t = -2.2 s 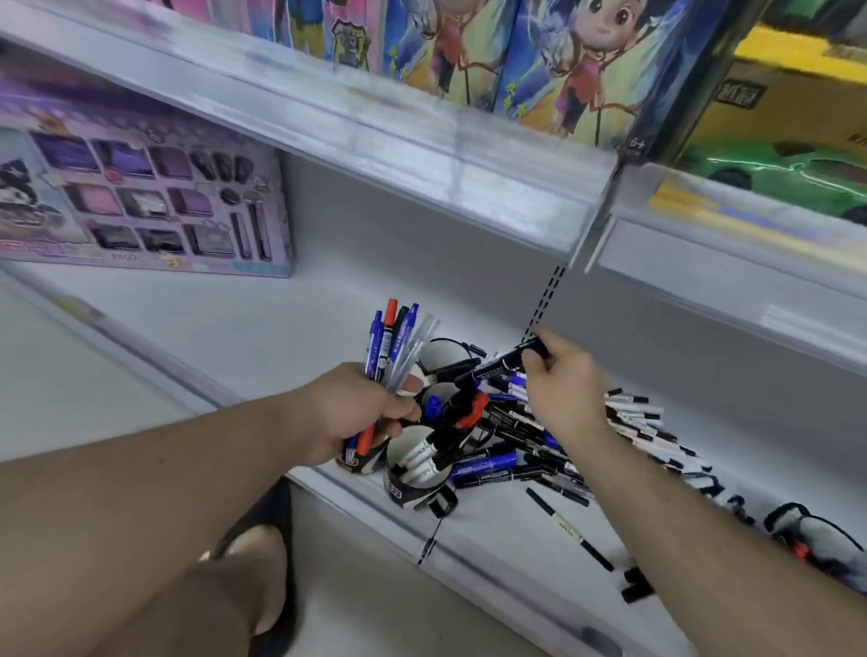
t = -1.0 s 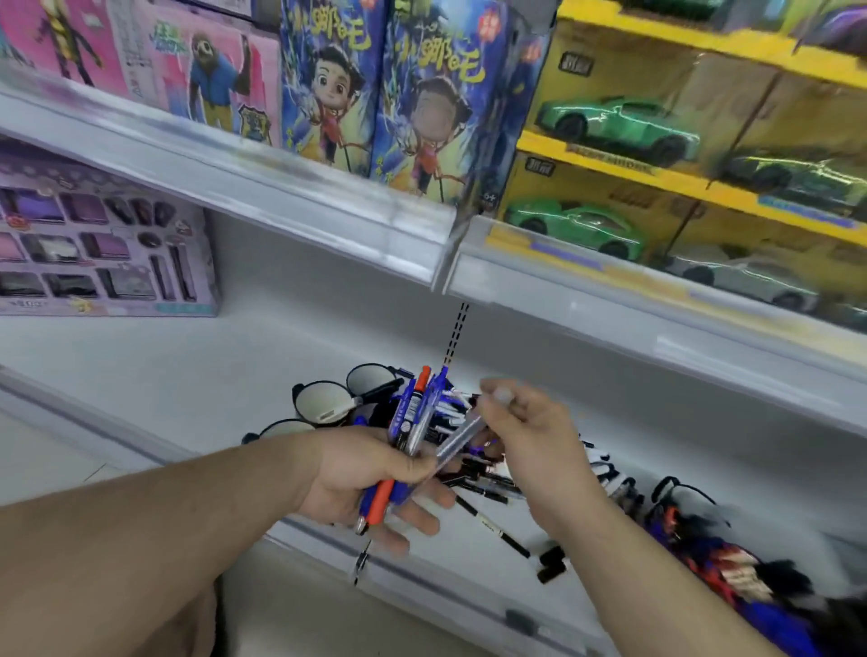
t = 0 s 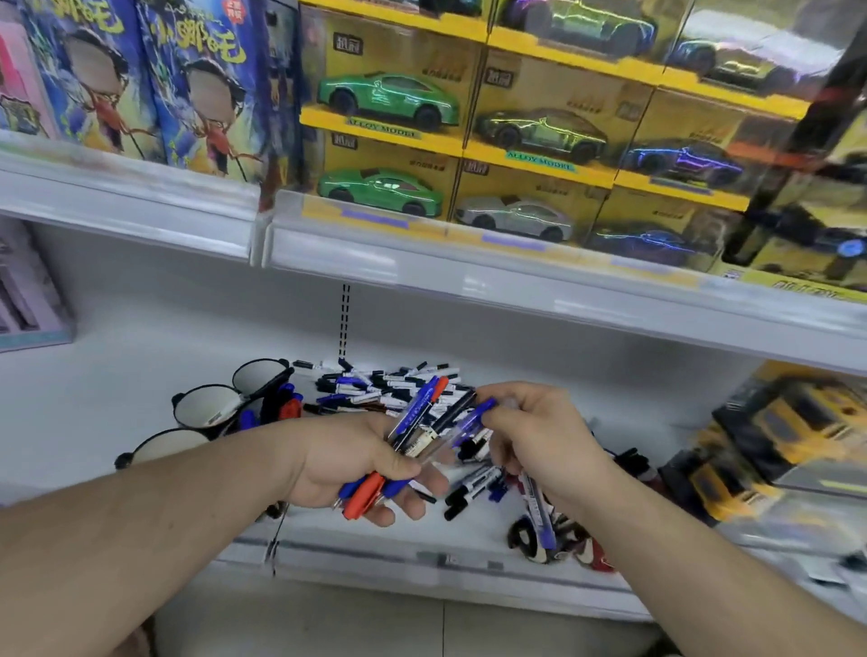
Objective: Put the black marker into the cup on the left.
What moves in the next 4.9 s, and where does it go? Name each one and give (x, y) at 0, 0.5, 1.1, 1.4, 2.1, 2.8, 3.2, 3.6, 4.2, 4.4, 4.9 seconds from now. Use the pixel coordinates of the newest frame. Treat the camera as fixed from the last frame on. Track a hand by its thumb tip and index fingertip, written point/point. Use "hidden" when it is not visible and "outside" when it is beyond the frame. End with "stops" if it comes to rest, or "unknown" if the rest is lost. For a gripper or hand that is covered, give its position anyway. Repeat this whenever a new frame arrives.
clear grey pens: (536, 511) (643, 471) (613, 410) (586, 398) hidden hidden hidden hidden hidden hidden hidden
bunch of blue ballpoint pens: (409, 427) (479, 411) (490, 407) (511, 413) (526, 410) (581, 457) (580, 466) (615, 467) (633, 440) (648, 446) (674, 467)
red double-ended marker: (398, 447) (464, 417) (477, 413) (496, 418) (509, 416) (551, 402) (558, 402) (565, 403) (576, 403) (594, 422) (604, 439)
black and cream pen: (427, 438) (484, 404) (493, 404) (513, 412) (527, 411) hidden hidden hidden hidden (592, 417) (619, 444)
left hand: (421, 468)/(445, 459) (490, 434)/(500, 427) (498, 428)/(506, 424) (517, 430)/(529, 423) (532, 430)/(552, 423) (542, 422)/(531, 433) (561, 443)/(563, 439) (592, 456)/(587, 432) (604, 391)/(584, 419) (624, 441)/(614, 443) (644, 472)/(628, 470)
right hand: (483, 418)/(467, 400) (644, 394)/(628, 399) (658, 395)/(656, 388) (618, 390)/(612, 381) (585, 409)/(569, 399) (610, 417)/(606, 398) (612, 412)/(625, 412) (635, 414)/(655, 397) (686, 407)/(683, 402) (691, 417)/(691, 417) (713, 468)/(707, 463)

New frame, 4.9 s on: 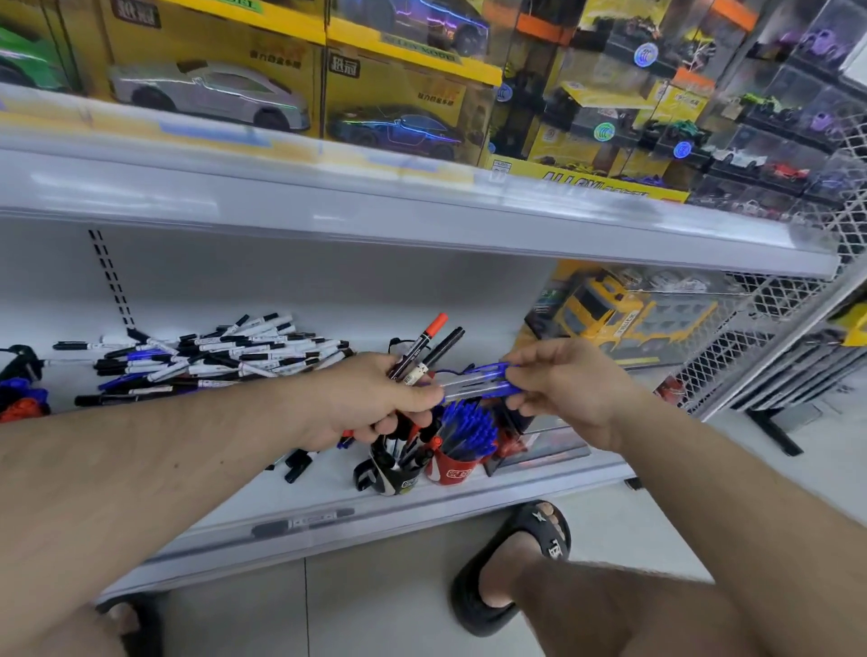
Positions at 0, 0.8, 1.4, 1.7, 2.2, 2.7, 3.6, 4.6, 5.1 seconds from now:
bunch of blue ballpoint pens: (471, 383) (457, 425) (470, 364) (458, 372) (460, 372) (482, 400) (456, 420) (454, 429) (454, 429)
red double-ended marker: (401, 370) (374, 370) (360, 365) (388, 355) (392, 344) (368, 355) (366, 370) (351, 361) (329, 352)
black and cream pen: (416, 373) (387, 367) (375, 362) (407, 357) (400, 351) (380, 354) (383, 371) (469, 351) (443, 381)
left hand: (440, 396)/(429, 397) (387, 386)/(402, 383) (390, 365)/(385, 378) (420, 371)/(410, 383) (419, 399)/(421, 396) (389, 367)/(394, 383) (388, 387)/(405, 389) (370, 365)/(355, 398) (347, 356)/(346, 364)
right hand: (507, 376)/(503, 371) (474, 413)/(464, 411) (525, 354)/(516, 347) (511, 362)/(502, 359) (504, 356)/(497, 355) (519, 373)/(510, 373) (469, 388)/(446, 378) (507, 326)/(503, 327) (459, 371)/(456, 377)

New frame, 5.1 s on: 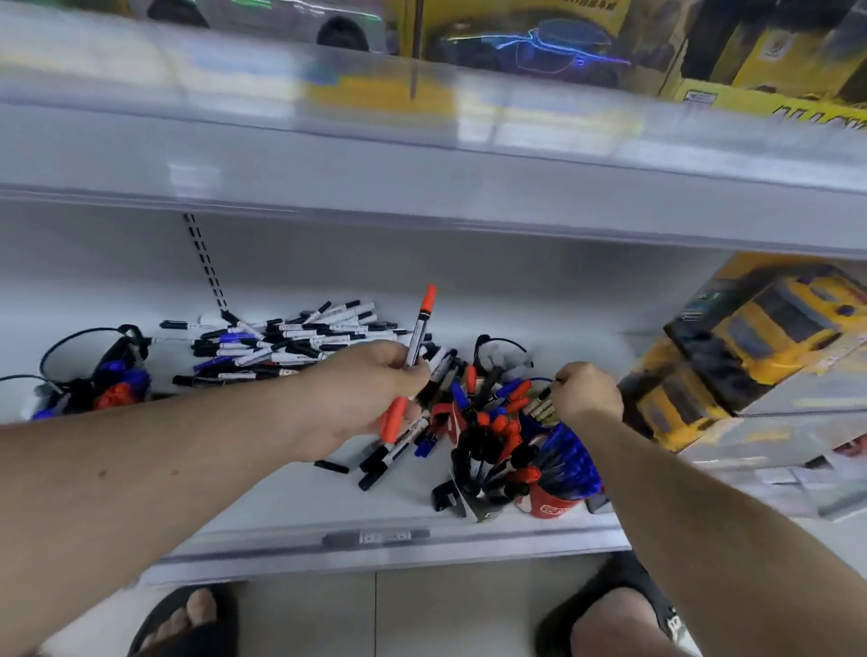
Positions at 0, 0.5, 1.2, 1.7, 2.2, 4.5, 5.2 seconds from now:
red double-ended marker: (410, 363) (393, 330) (508, 380) (493, 393) hidden hidden hidden
bunch of black, white and blue markers: hidden hidden hidden hidden hidden (283, 381) (324, 393)
left hand: (432, 370)/(430, 379) (437, 342)/(437, 325) (432, 402)/(435, 385) (413, 403)/(418, 388) (408, 409)/(412, 397) (263, 417)/(251, 398) (260, 437)/(268, 392)
right hand: (562, 384)/(558, 390) (473, 341)/(454, 363) (548, 348)/(539, 363) (519, 372)/(506, 376) (449, 403)/(445, 403) unknown

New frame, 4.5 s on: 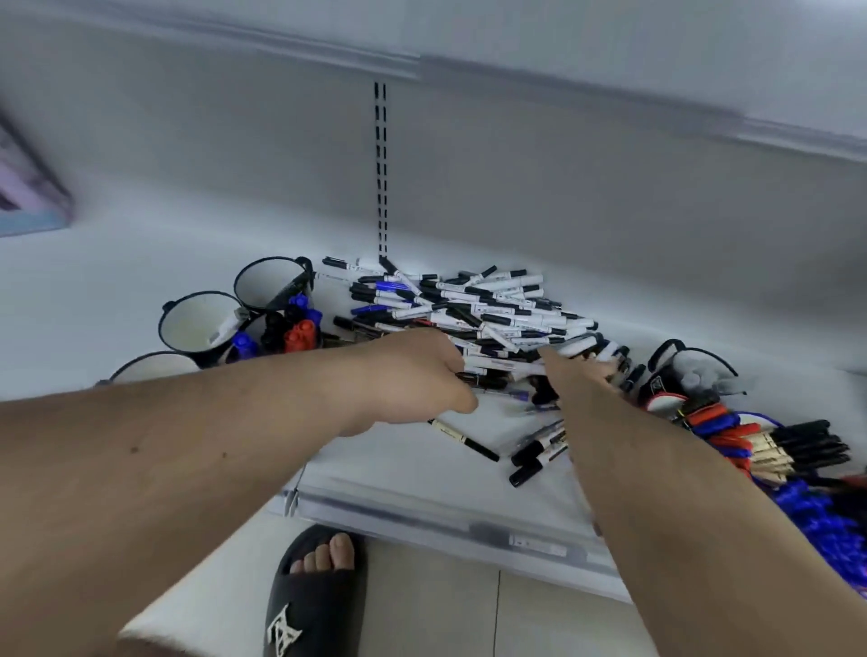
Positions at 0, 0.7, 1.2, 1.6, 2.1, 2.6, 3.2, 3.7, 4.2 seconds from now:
bunch of black, white and blue markers: (499, 366) (502, 376) (522, 392) (502, 304) (501, 296) (501, 391) (496, 320) (496, 304) (476, 329)
left hand: (471, 402)/(460, 377) (468, 426)/(466, 369) (493, 404)/(474, 365) (566, 244)/(566, 300) (540, 236)/(539, 265) (569, 408)/(551, 418) (567, 321)/(543, 306) (566, 288)/(543, 299) (537, 342)/(500, 324)

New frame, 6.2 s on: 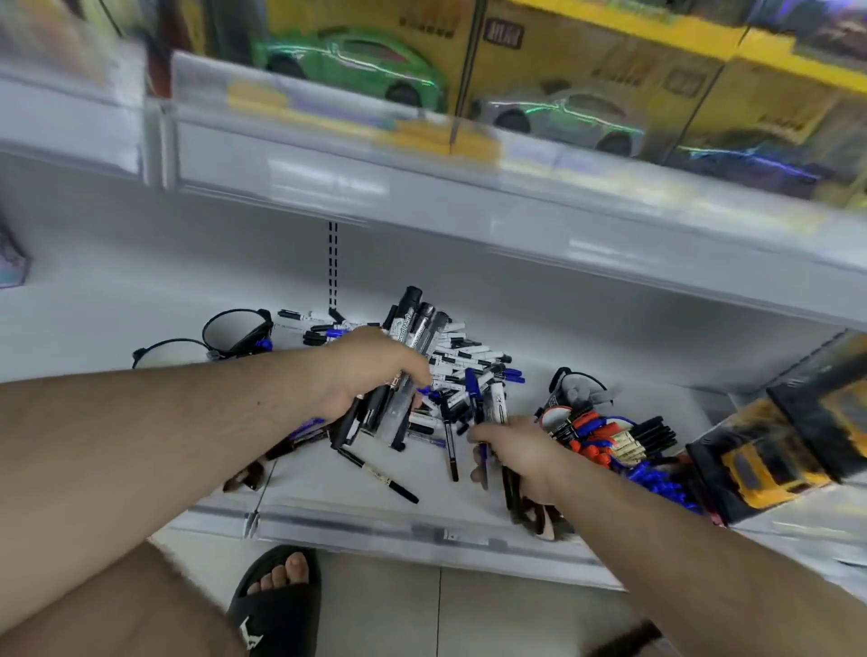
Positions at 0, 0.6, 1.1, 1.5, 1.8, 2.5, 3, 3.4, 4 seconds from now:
bunch of black, white and blue markers: (394, 371) (422, 415) (467, 414) (469, 410) (480, 431) (503, 477) (511, 508) (516, 443) (539, 459)
white marker with black cap: (501, 431) (528, 414) (529, 402) (548, 388) (622, 377) (580, 413) (588, 448) (623, 409) (602, 433)
translucent grey pen: hidden (502, 387) (525, 437) (545, 481) (571, 416) (562, 478) (575, 511) (607, 453) (584, 433)
left hand: (432, 384)/(418, 385) (463, 386)/(481, 393) (507, 383)/(520, 399) (510, 388)/(518, 395) (519, 420)/(538, 424) (558, 470)/(559, 473) (560, 490)/(566, 524) (549, 432)/(561, 441) (569, 404)/(608, 444)
right hand: (471, 440)/(474, 451) (469, 401)/(471, 398) (493, 397)/(519, 434) (503, 387)/(537, 430) (560, 357)/(570, 365) (539, 419)/(512, 432) (557, 440)/(525, 455) (588, 394)/(573, 418) (539, 495)/(558, 468)

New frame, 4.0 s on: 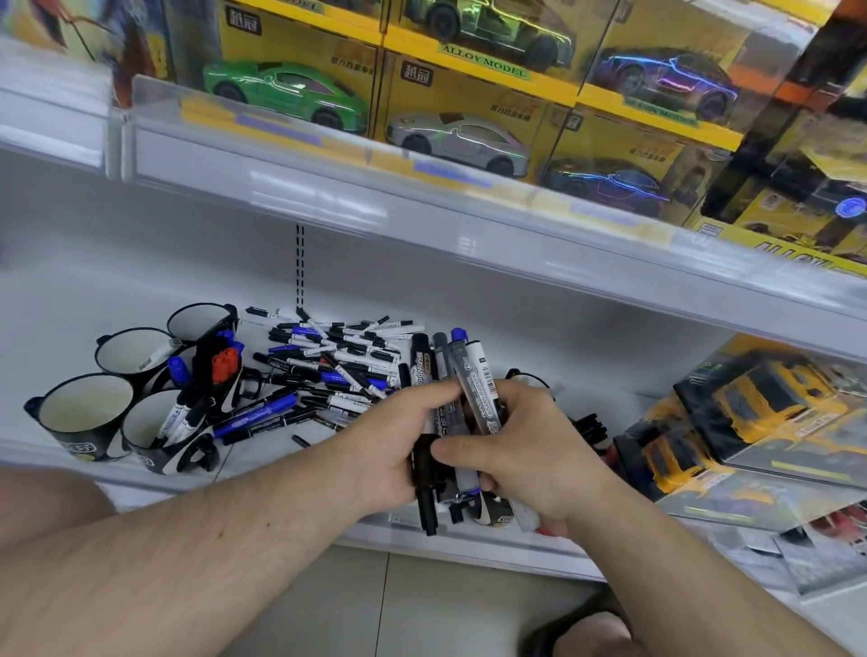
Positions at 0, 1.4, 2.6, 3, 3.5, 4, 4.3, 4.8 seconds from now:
bunch of black, white and blue markers: (439, 423) (417, 408) (435, 399) (436, 390) (404, 382) (420, 383) (428, 386) (413, 382)
white marker with black cap: (489, 400) hidden (517, 400) (501, 397) (585, 392) (559, 454) (538, 470) hidden
translucent grey pen: (474, 400) hidden (521, 455) (521, 470) (463, 456) (473, 462) (479, 471) (467, 461)
left hand: (472, 380)/(497, 410) (463, 396)/(456, 396) (475, 391)/(491, 395) (483, 379)/(489, 374) (444, 382)/(442, 377) (459, 385)/(458, 380) (464, 392)/(467, 383) (449, 380)/(450, 375)
right hand: (434, 450)/(451, 428) (486, 451)/(477, 389) (477, 442)/(469, 431) (470, 431)/(457, 430) (586, 404)/(563, 382) (598, 433)/(584, 421) (565, 449)/(564, 435) (542, 465)/(521, 469)

